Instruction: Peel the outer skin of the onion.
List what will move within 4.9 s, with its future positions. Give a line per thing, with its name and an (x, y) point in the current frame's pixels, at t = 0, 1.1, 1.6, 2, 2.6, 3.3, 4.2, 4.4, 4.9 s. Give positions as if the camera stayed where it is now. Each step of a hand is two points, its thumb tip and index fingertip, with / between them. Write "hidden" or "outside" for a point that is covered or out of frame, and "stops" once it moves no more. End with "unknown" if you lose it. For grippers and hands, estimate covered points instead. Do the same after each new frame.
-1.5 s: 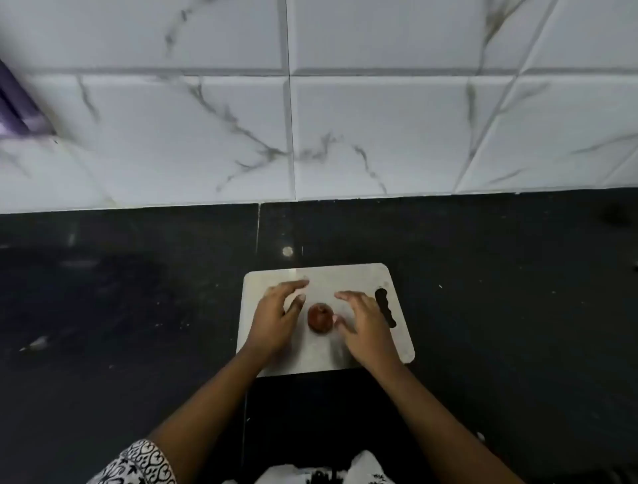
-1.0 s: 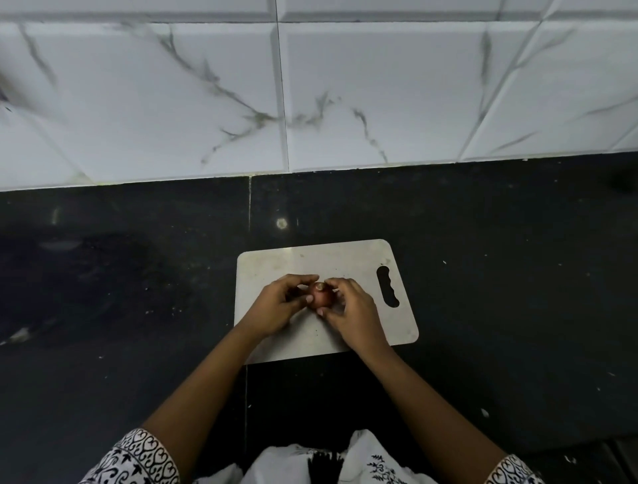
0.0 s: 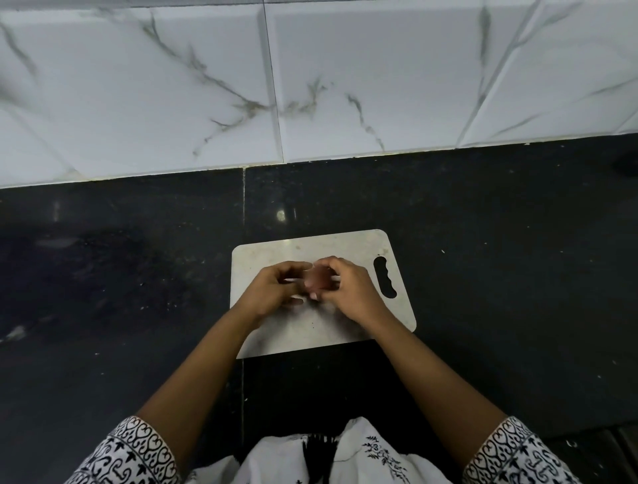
small red onion: (318, 278) (312, 269) (298, 269) (301, 264) (306, 267) (305, 265) (305, 256) stops
left hand: (310, 283)/(315, 266) (307, 266)/(314, 253) (285, 261)/(308, 267) (286, 257)/(312, 265) (298, 258)/(318, 263) (291, 250)/(313, 266) (304, 269)/(304, 237) stops
right hand: (308, 295)/(313, 264) (322, 268)/(319, 256) (327, 275)/(324, 260) (314, 266)/(313, 246) (315, 262)/(319, 258) (318, 274)/(310, 252) (313, 268)/(313, 249) (312, 272)/(316, 261) (314, 269)/(320, 260)

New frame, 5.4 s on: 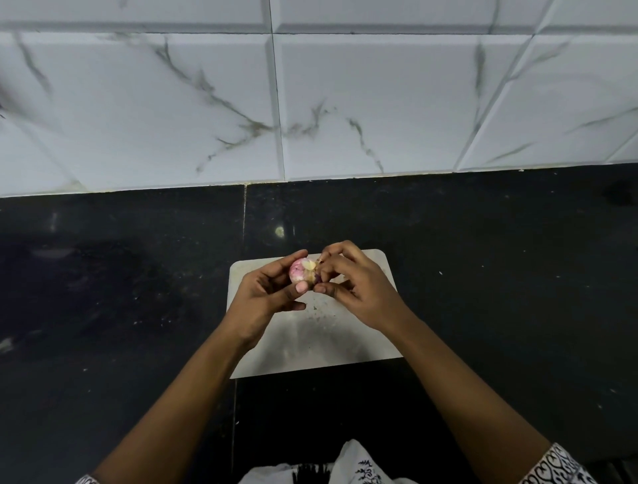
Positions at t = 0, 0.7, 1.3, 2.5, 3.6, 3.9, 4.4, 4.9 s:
small red onion: (304, 272) (301, 264) (305, 265) (306, 276) (306, 285) (307, 287) (303, 285) (295, 282)
left hand: (306, 287)/(307, 255) (315, 285)/(299, 244) (317, 284)/(296, 247) (318, 296)/(303, 254) (310, 305)/(310, 265) (308, 303)/(311, 266) (307, 293)/(309, 261) (300, 289)/(300, 262)
right hand: (314, 285)/(319, 278) (321, 265)/(324, 256) (317, 258)/(316, 254) (315, 268)/(316, 252) (323, 279)/(321, 272) (324, 279)/(320, 271) (320, 274)/(317, 267) (316, 267)/(312, 267)

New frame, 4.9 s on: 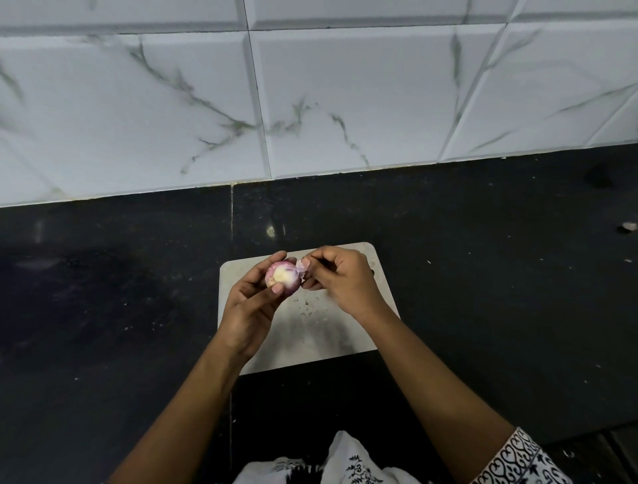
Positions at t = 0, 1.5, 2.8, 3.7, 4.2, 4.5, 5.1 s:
small red onion: (283, 277) (284, 272) (280, 273) (289, 274) (293, 272) (295, 265) (299, 270)
left hand: (289, 284)/(287, 257) (283, 281)/(285, 257) (270, 277)/(287, 271) (290, 282)/(290, 257) (291, 272)/(295, 250) (286, 258)/(299, 250) (286, 259)/(300, 255)
right hand: (304, 261)/(300, 262) (305, 264)/(307, 262) (319, 277)/(317, 276) (303, 271)/(302, 261) (302, 282)/(294, 260) (301, 274)/(302, 257) (301, 279)/(302, 257)

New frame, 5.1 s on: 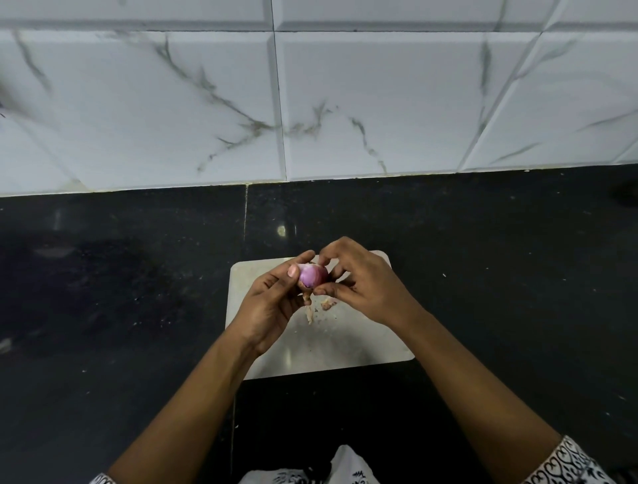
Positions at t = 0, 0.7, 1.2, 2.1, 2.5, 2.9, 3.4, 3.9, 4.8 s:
small red onion: (312, 277) (309, 274) (305, 268) (302, 277) (305, 275) (303, 275) (303, 274) (299, 268) (297, 277)
left hand: (299, 266)/(313, 262) (293, 265)/(311, 259) (293, 256)/(310, 262) (291, 273)/(303, 273) (296, 270)/(310, 271) (294, 270)/(309, 270) (295, 270)/(308, 264) (311, 285)/(294, 255) (297, 290)/(300, 262)
right hand: (313, 287)/(316, 265) (314, 277)/(312, 262) (320, 272)/(320, 264) (325, 283)/(324, 266) (312, 284)/(306, 266) (312, 286)/(315, 272) (312, 283)/(315, 267) (316, 259)/(315, 253) (321, 266)/(324, 266)

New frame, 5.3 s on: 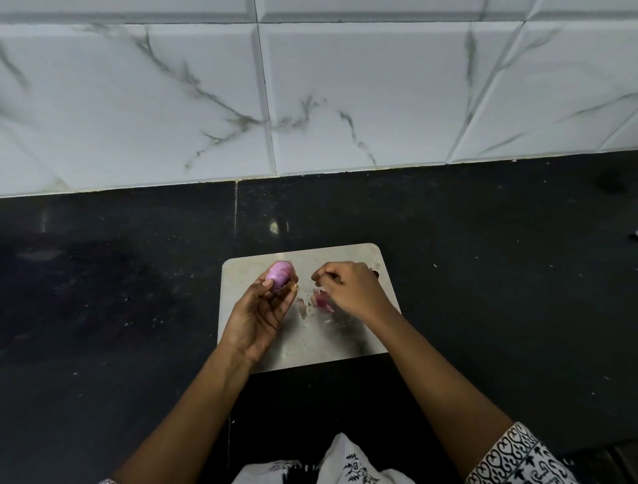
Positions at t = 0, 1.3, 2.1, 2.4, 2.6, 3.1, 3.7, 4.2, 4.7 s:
small red onion: (280, 273) (294, 277) (285, 281) (284, 280) (284, 280) (287, 273) (293, 273) (298, 272) (288, 268)
left hand: (277, 279)/(283, 271) (292, 294)/(300, 266) (298, 296)/(288, 259) (297, 294)/(285, 254) (299, 296)/(284, 254) (299, 287)/(283, 248) (286, 267)/(301, 263) (284, 263)/(303, 262) (274, 258)/(291, 263)
right hand: (320, 273)/(311, 275) (311, 261)/(310, 264) (291, 274)/(293, 259) (296, 274)/(297, 261) (298, 275)/(298, 264) (305, 270)/(300, 251) (290, 285)/(296, 262) (297, 287)/(296, 257) (297, 286)/(295, 280)

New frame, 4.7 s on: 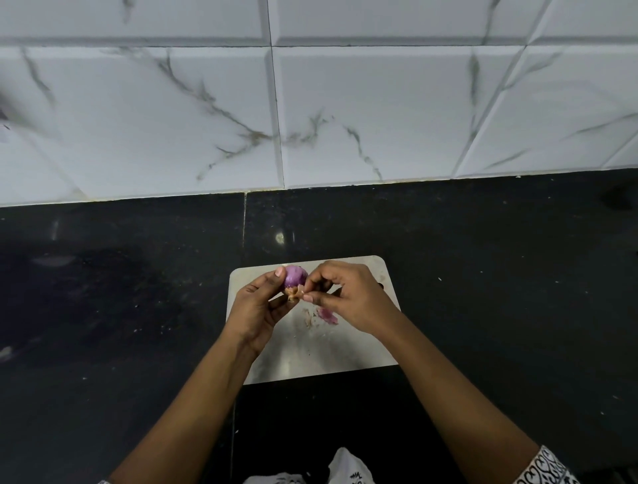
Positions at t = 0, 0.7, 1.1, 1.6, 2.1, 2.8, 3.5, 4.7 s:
small red onion: (295, 278) (288, 285) (281, 283) (292, 278) (301, 279) (306, 278) (305, 285) (297, 288)
left hand: (282, 268)/(298, 274) (282, 272)/(300, 282) (268, 271)/(298, 282) (277, 261)/(310, 278) (293, 261)/(320, 282) (297, 257)/(320, 282) (299, 268)/(319, 285) (298, 281)/(304, 281)
right hand: (304, 297)/(302, 290) (327, 292)/(316, 287) (347, 281)/(336, 278) (327, 275)/(323, 261) (313, 275)/(310, 258) (314, 269)/(320, 267) (310, 275)/(317, 270) (298, 286)/(304, 280)

